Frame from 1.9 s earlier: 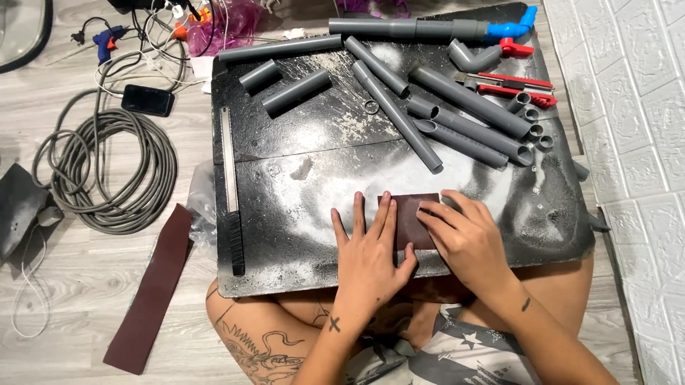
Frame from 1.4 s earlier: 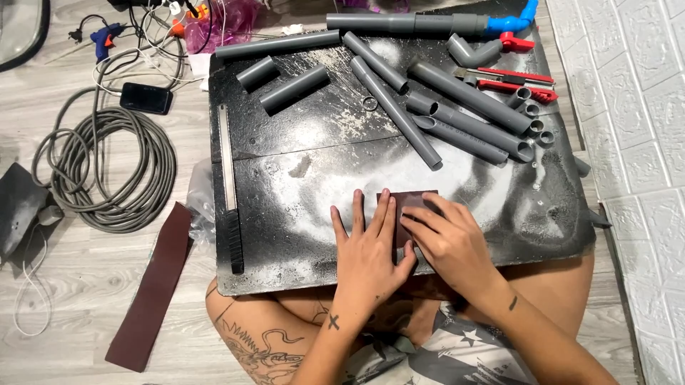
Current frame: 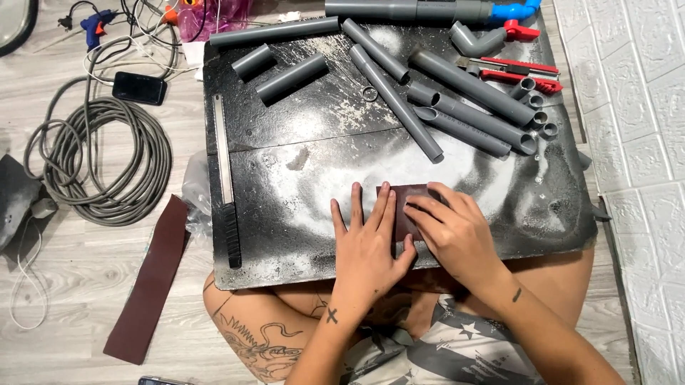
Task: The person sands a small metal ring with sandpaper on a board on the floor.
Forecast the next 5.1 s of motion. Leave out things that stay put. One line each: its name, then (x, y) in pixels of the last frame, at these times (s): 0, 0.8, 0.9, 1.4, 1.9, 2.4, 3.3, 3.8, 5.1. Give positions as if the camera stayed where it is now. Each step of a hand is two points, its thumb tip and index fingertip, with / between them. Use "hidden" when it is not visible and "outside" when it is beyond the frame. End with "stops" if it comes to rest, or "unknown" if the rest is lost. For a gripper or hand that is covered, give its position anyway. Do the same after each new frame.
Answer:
right hand: (415, 215)/(405, 209) (423, 210)/(414, 201) (428, 213)/(417, 204) (413, 215)/(403, 207) (418, 230)/(408, 222) (425, 213)/(415, 205) (429, 211)/(420, 202) (411, 223)/(405, 216) (427, 219)/(417, 202)

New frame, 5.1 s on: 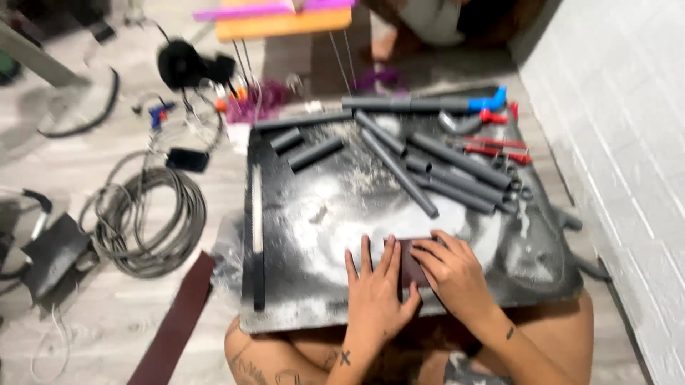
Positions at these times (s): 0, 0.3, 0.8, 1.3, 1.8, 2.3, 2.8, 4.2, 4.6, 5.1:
small metal ring: hidden hidden hidden (425, 302) (446, 367) (425, 271) (411, 255) (411, 255) (399, 251) (405, 250)
left hand: (413, 288)/(395, 244) (406, 280)/(390, 239) (409, 281)/(392, 240) (404, 279)/(392, 241) (395, 275)/(385, 240) (399, 270)/(389, 237) (393, 271)/(385, 232) stops
right hand: (424, 265)/(415, 250) (429, 263)/(420, 250) (429, 253)/(422, 242) (429, 313)/(443, 299) (454, 384)/(468, 370) (425, 276)/(419, 270) (421, 293)/(420, 260) (418, 295)/(410, 259) (406, 294)/(398, 255) (414, 290)/(406, 251)

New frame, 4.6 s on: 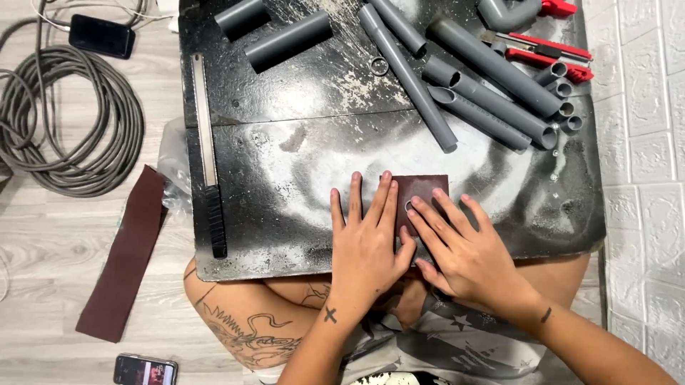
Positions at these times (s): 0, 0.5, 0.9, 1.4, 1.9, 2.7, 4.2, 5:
small metal ring: (412, 206) (420, 205) (422, 203) (415, 215) hidden hidden hidden (349, 82)
left hand: (402, 232)/(395, 184) (398, 230)/(392, 182) (399, 230)/(392, 182) (403, 233)/(395, 183) (396, 221)/(384, 175) (397, 204)/(390, 176) (334, 222)/(347, 200) (243, 216)/(236, 169)
right hand: (416, 256)/(409, 208) (425, 252)/(419, 204) (416, 255)/(416, 203) (408, 276)/(409, 214) (419, 239)/(421, 195) (414, 194)/(414, 191) (353, 99)/(354, 87) (272, 182)/(284, 184)

